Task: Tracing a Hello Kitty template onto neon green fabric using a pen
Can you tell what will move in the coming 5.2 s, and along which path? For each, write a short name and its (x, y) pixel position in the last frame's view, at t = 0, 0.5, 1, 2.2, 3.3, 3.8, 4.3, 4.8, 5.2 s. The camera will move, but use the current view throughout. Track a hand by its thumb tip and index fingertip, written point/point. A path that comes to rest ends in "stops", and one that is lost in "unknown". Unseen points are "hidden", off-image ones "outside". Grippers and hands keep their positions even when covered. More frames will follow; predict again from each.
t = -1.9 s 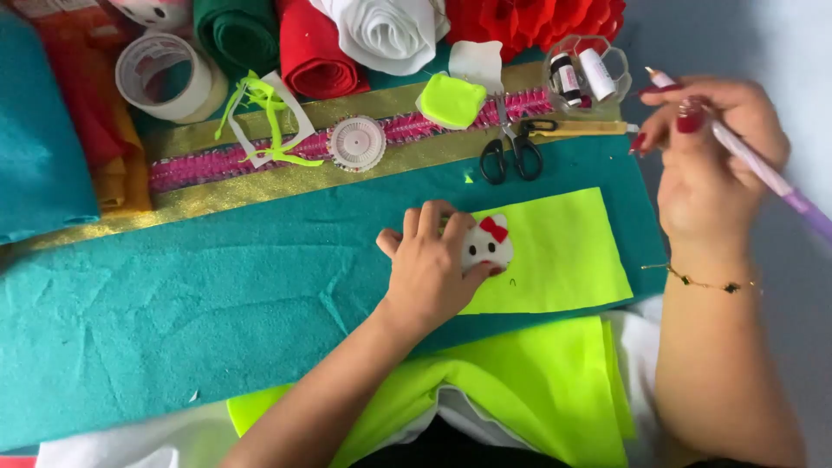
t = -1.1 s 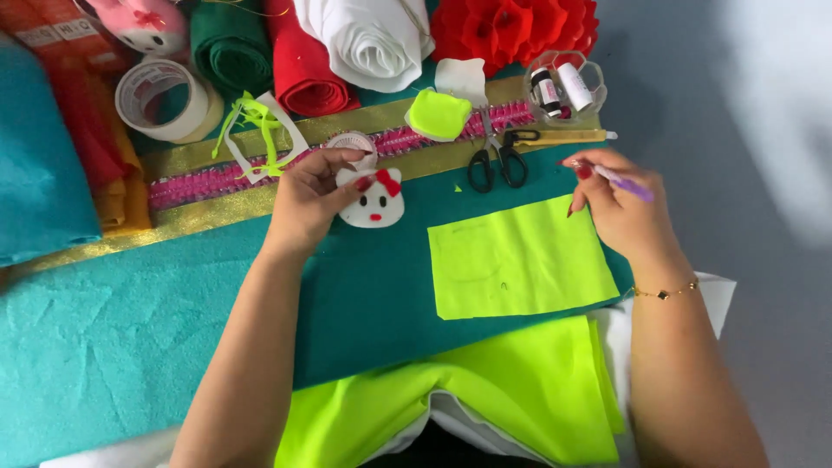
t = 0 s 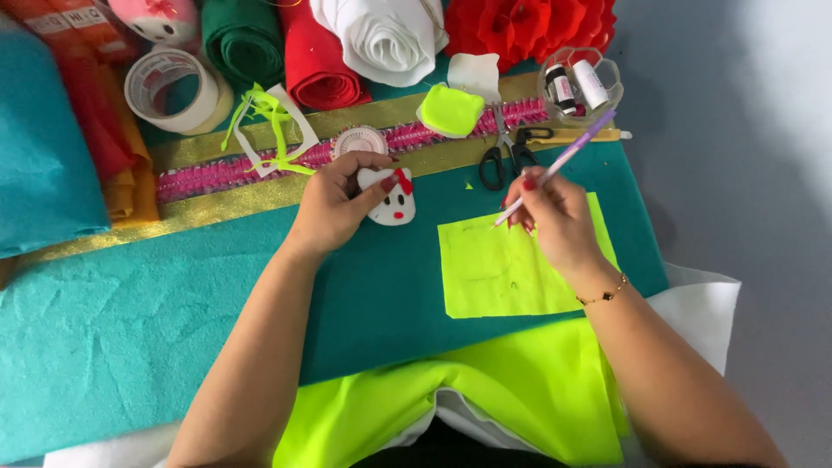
white felt Hello Kitty template: (387, 198) (386, 198) (386, 197) (394, 191) (392, 191) (400, 189) (476, 261) (478, 254) (482, 255)
pink and purple pen: (555, 168) (544, 178) (570, 163) (586, 152) (505, 199) (576, 174) (539, 226) stops
left hand: (391, 185)/(391, 166) (386, 190)/(393, 163) (370, 198)/(375, 142) (374, 192)/(375, 145) (374, 192)/(376, 145) (374, 191)/(384, 163) (461, 276)/(466, 224) (493, 329)/(478, 271) (497, 334)/(483, 282)
right hand: (522, 182)/(509, 203) (501, 189)/(495, 205) (532, 175)/(515, 200) (541, 169)/(531, 180) (464, 214)/(461, 219) (528, 171)/(516, 165) (494, 236)/(498, 207) (498, 240)/(506, 216) (503, 240)/(507, 214)

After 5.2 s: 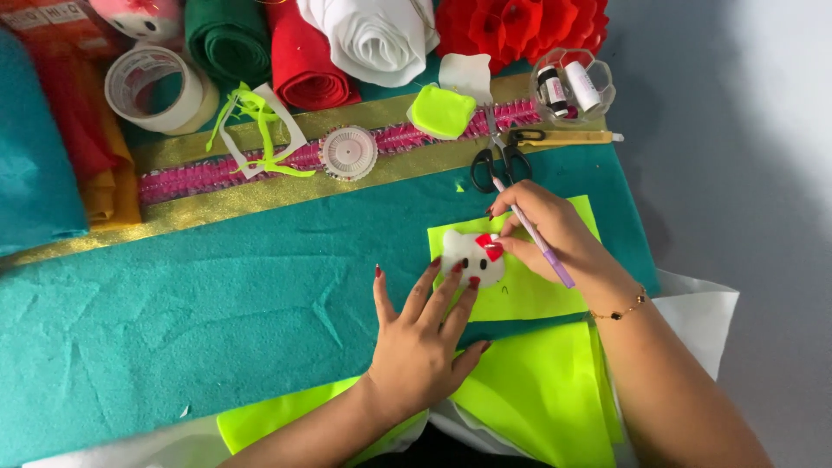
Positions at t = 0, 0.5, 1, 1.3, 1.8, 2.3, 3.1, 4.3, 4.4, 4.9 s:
pink and purple pen: (533, 231) (528, 227) (538, 221) (529, 227) (532, 231) (540, 229) (549, 211) (482, 179) (480, 180) (508, 162)
left hand: (487, 341)/(474, 288) (486, 334)/(471, 283) (485, 334)/(466, 292) (488, 333)/(452, 262) (500, 343)/(460, 265) (509, 355)/(468, 268) (515, 348)/(466, 278) (508, 355)/(509, 268) (506, 355)/(509, 268) (509, 363)/(509, 269)
right hand: (495, 244)/(499, 218) (492, 237)/(493, 210) (502, 225)/(502, 201) (496, 229)/(495, 206) (495, 229)/(499, 207) (502, 234)/(513, 211) (500, 204)/(481, 192) (454, 218)/(450, 214) (452, 217)/(449, 214) (468, 199)/(462, 198)

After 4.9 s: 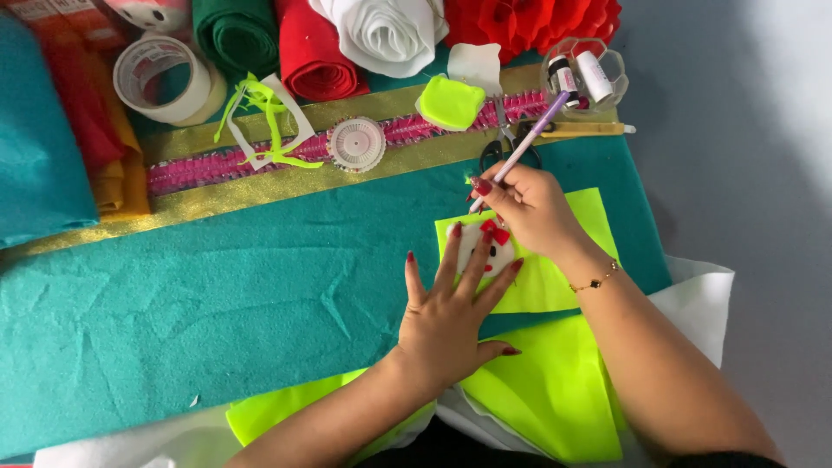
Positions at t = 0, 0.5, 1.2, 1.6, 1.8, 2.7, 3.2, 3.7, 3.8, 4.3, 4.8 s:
pink and purple pen: (519, 152) (489, 167) (457, 194) (480, 172) (513, 149) (481, 164) (497, 158) (481, 230) (478, 229) (481, 230) (488, 219)
left hand: (518, 355)/(519, 261) (516, 350)/(536, 276) (512, 349)/(533, 274) (515, 347)/(533, 273) (516, 350)/(534, 272) (516, 360)/(524, 269) (520, 360)/(511, 256) (518, 340)/(501, 291) (516, 337)/(496, 289) (514, 329)/(492, 286) (510, 326)/(487, 276)
right hand: (478, 190)/(471, 189) (466, 205)/(461, 203) (445, 223)/(443, 232) (451, 204)/(441, 208) (469, 180)/(463, 181) (459, 206)/(447, 206) (463, 199)/(455, 199) (469, 228)/(460, 214) (466, 232)/(459, 217) (461, 227)/(462, 215) (464, 204)/(454, 199)

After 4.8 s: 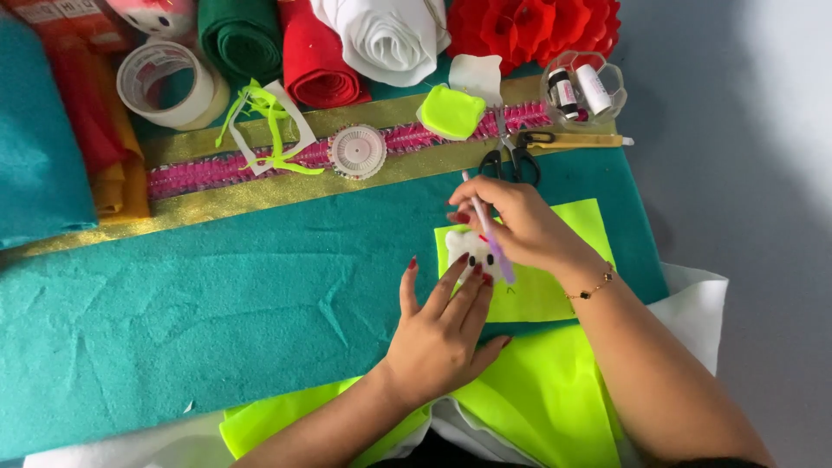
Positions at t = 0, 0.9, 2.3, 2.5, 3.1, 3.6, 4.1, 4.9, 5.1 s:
pink and purple pen: (487, 229) (478, 201) (474, 195) (468, 197) (470, 189) (460, 201) (468, 193) stops
left hand: (508, 336)/(486, 286) (518, 348)/(497, 275) (518, 353)/(499, 272) (518, 353)/(499, 272) (516, 360)/(507, 271) (522, 363)/(514, 273) (520, 365)/(516, 272) (519, 367)/(537, 283) (518, 367)/(537, 283)
right hand: (464, 214)/(454, 209) (450, 232)/(444, 243) (449, 222)/(444, 234) (442, 226)/(439, 239) (445, 223)/(442, 235) (442, 230)/(439, 239) (445, 218)/(438, 230) stops

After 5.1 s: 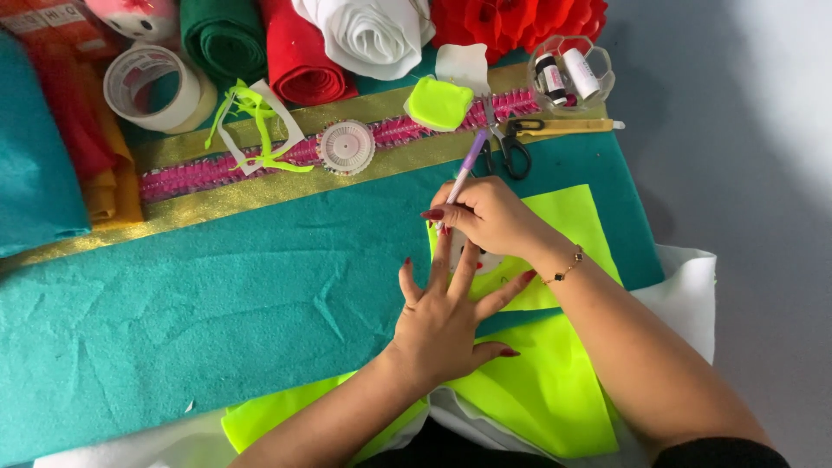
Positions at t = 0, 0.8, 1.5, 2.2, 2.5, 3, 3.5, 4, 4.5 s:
pink and purple pen: (462, 178) (462, 178) (492, 151) (505, 149) (486, 164) (468, 173) (479, 165) (466, 175) (485, 166)
left hand: (515, 356)/(529, 271) (517, 355)/(528, 267) (519, 356)/(495, 247) (527, 352)/(483, 242) (522, 344)/(464, 241) stops
right hand: (435, 211)/(430, 219) (434, 210)/(432, 217) (450, 178)/(449, 199) (468, 172)/(460, 192) (445, 196)/(441, 204) (442, 203)/(434, 214) (445, 196)/(438, 203) (443, 203)/(432, 213) (455, 199)/(449, 206)

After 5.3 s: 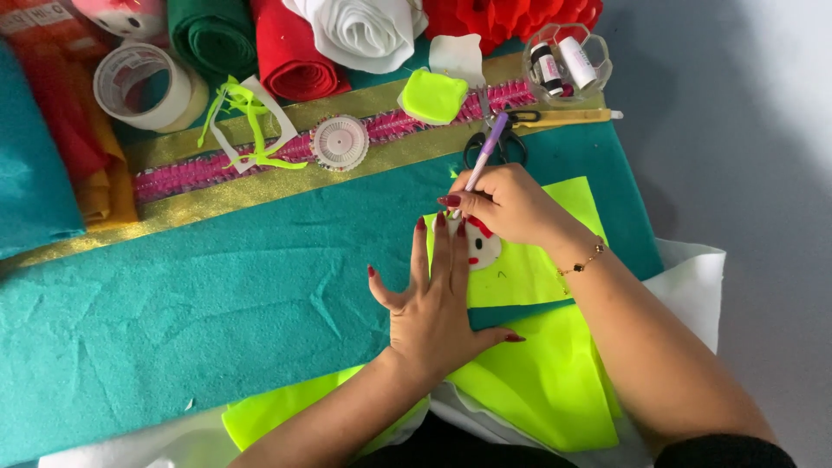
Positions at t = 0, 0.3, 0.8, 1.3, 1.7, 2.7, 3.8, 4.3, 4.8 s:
pink and purple pen: (480, 164) (494, 159) (544, 136) (551, 155) (548, 203) (573, 249) (572, 180) (512, 152) (500, 155)
left hand: (517, 334)/(454, 226) (516, 334)/(468, 233) (522, 338)/(465, 232) (531, 334)/(476, 222) (529, 343)/(483, 230) (514, 349)/(472, 237) (516, 338)/(492, 239) stops
right hand: (455, 198)/(450, 207) (467, 195)/(463, 202) (495, 170)/(490, 180) (498, 177)/(485, 189) (502, 188)/(513, 194) (521, 271)/(521, 260) (514, 177)/(513, 172) (482, 185)/(474, 186) (479, 192)/(471, 193)

